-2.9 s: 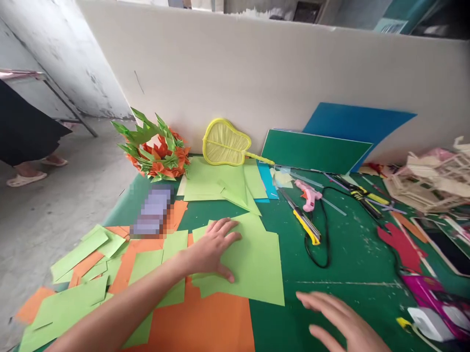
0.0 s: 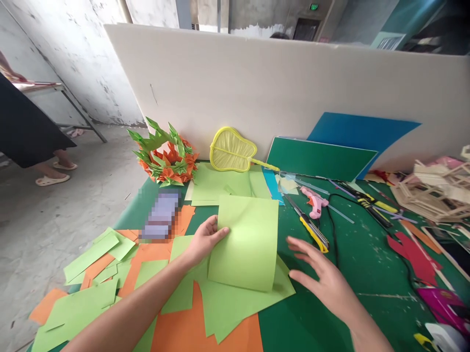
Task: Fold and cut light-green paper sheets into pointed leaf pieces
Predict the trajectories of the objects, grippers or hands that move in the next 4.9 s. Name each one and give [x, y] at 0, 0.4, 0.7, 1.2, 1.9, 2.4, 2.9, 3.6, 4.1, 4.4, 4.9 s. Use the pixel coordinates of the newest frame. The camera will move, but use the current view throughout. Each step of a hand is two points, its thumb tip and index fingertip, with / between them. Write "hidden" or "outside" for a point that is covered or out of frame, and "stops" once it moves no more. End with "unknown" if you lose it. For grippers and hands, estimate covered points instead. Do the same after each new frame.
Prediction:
light-green paper sheet: [245, 242] [247, 249] [239, 249] [242, 262] [245, 255] [245, 254] [245, 255] [246, 251] stops
left hand: [231, 228]/[229, 223] [233, 230]/[233, 224] [230, 226]/[233, 224] [237, 235]/[235, 227] [235, 240]/[231, 231] [236, 241]/[231, 237] [236, 243]/[233, 241] [237, 245]/[231, 238] [237, 247]/[232, 235] [236, 248]/[232, 237] [237, 248]/[235, 238]
right hand: [293, 265]/[289, 244] [268, 230]/[262, 215] [244, 251]/[230, 234] [248, 236]/[240, 224] [243, 238]/[241, 232] [244, 237]/[242, 230] [244, 237]/[243, 229] [246, 235]/[245, 229] stops

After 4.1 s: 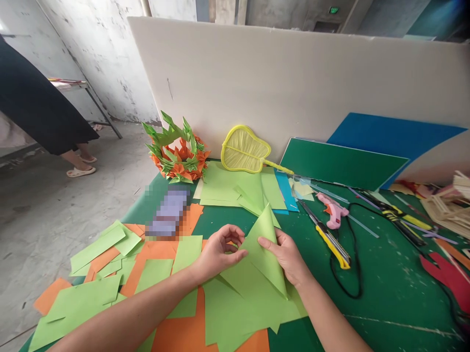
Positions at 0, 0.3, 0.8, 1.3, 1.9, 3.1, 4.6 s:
light-green paper sheet: [258, 256] [258, 256] [258, 257] [257, 258] [252, 271] stops
left hand: [248, 252]/[242, 239] [246, 252]/[242, 241] [247, 253]/[245, 242] [245, 248]/[247, 245] [234, 258]/[245, 255] [238, 254]/[237, 267] [234, 259]/[249, 259]
right hand: [260, 238]/[258, 232] [260, 238]/[258, 232] [259, 239]/[258, 232] [257, 240]/[255, 232] [256, 252]/[246, 240] [255, 254]/[244, 242] [262, 252]/[253, 238]

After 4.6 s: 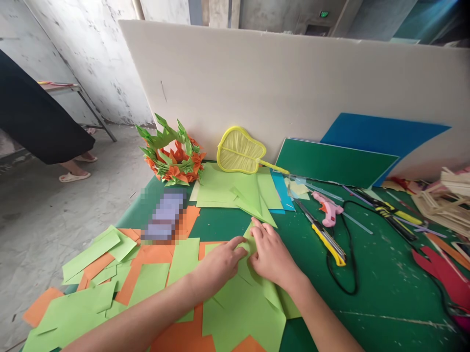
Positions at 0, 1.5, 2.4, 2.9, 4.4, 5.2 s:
light-green paper sheet: [250, 274] [248, 276] [252, 276] [247, 284] [238, 269] [239, 253]
left hand: [231, 260]/[246, 260] [243, 264]/[246, 250] [248, 261]/[249, 246] [256, 260]/[259, 256] [235, 243]/[239, 250] [234, 257]/[240, 245]
right hand: [259, 253]/[250, 239] [261, 254]/[258, 254] [270, 270]/[270, 254] [262, 263]/[262, 270] [274, 281]/[259, 279] [256, 257]/[266, 264]

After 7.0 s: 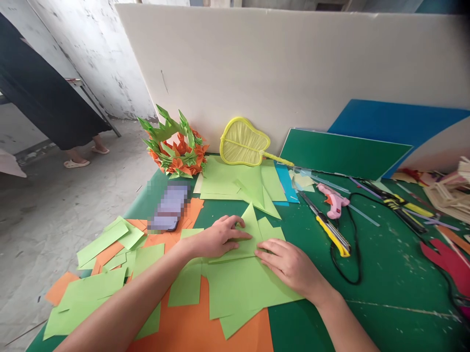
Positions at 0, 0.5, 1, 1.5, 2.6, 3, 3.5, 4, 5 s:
right hand: [265, 259]/[253, 254] [267, 257]/[255, 251] [268, 258]/[256, 252] [273, 257]/[262, 252] [268, 260]/[258, 258] [262, 260]/[252, 258] [253, 264]/[243, 261] [243, 272]/[233, 263] [224, 275]/[215, 267]

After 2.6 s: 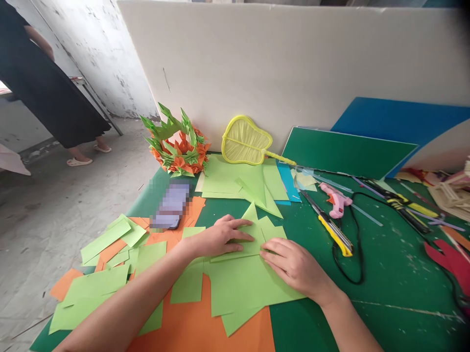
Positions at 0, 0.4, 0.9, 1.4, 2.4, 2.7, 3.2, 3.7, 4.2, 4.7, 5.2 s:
yellow utility knife: [333, 232] [333, 232] [333, 232] [333, 232] [333, 232] [333, 232] [333, 232] [329, 227] [323, 223] [294, 243] [289, 244]
left hand: [242, 248]/[254, 243] [244, 248]/[254, 242] [244, 248]/[254, 242] [244, 247]/[253, 243] [241, 243]/[252, 243] [242, 249]/[254, 243] [242, 249]/[253, 243] [248, 265]/[252, 236] [245, 262]/[251, 237] [242, 258]/[246, 236] [243, 252]/[250, 237]
right hand: [270, 259]/[260, 257] [264, 259]/[254, 257] [255, 263]/[245, 259] [245, 270]/[235, 261] [226, 273]/[217, 265] [269, 261]/[258, 260] [289, 250]/[278, 246] [324, 229]/[324, 222] [325, 236]/[331, 223] [306, 251]/[291, 235] [284, 248]/[272, 237]

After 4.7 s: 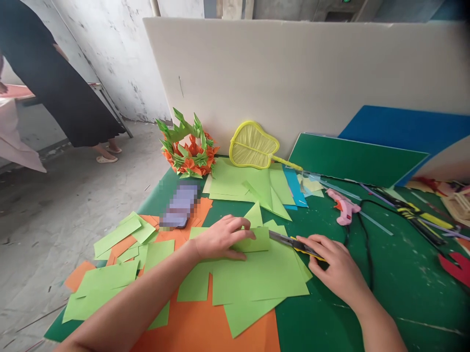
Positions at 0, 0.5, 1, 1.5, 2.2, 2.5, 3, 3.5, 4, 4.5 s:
yellow utility knife: [301, 246] [296, 247] [297, 249] [296, 253] [287, 255] [285, 256] [271, 258] [261, 259] [258, 261] [257, 264]
left hand: [248, 258]/[253, 237] [250, 253]/[257, 238] [246, 235]/[255, 238] stops
right hand: [314, 255]/[298, 239] [291, 252]/[279, 240] [294, 253]/[279, 243] [297, 258]/[282, 247] [289, 259]/[274, 248] [286, 259]/[271, 249] [275, 263]/[260, 252] [264, 264]/[251, 253] [259, 264]/[247, 252] [275, 268]/[258, 255]

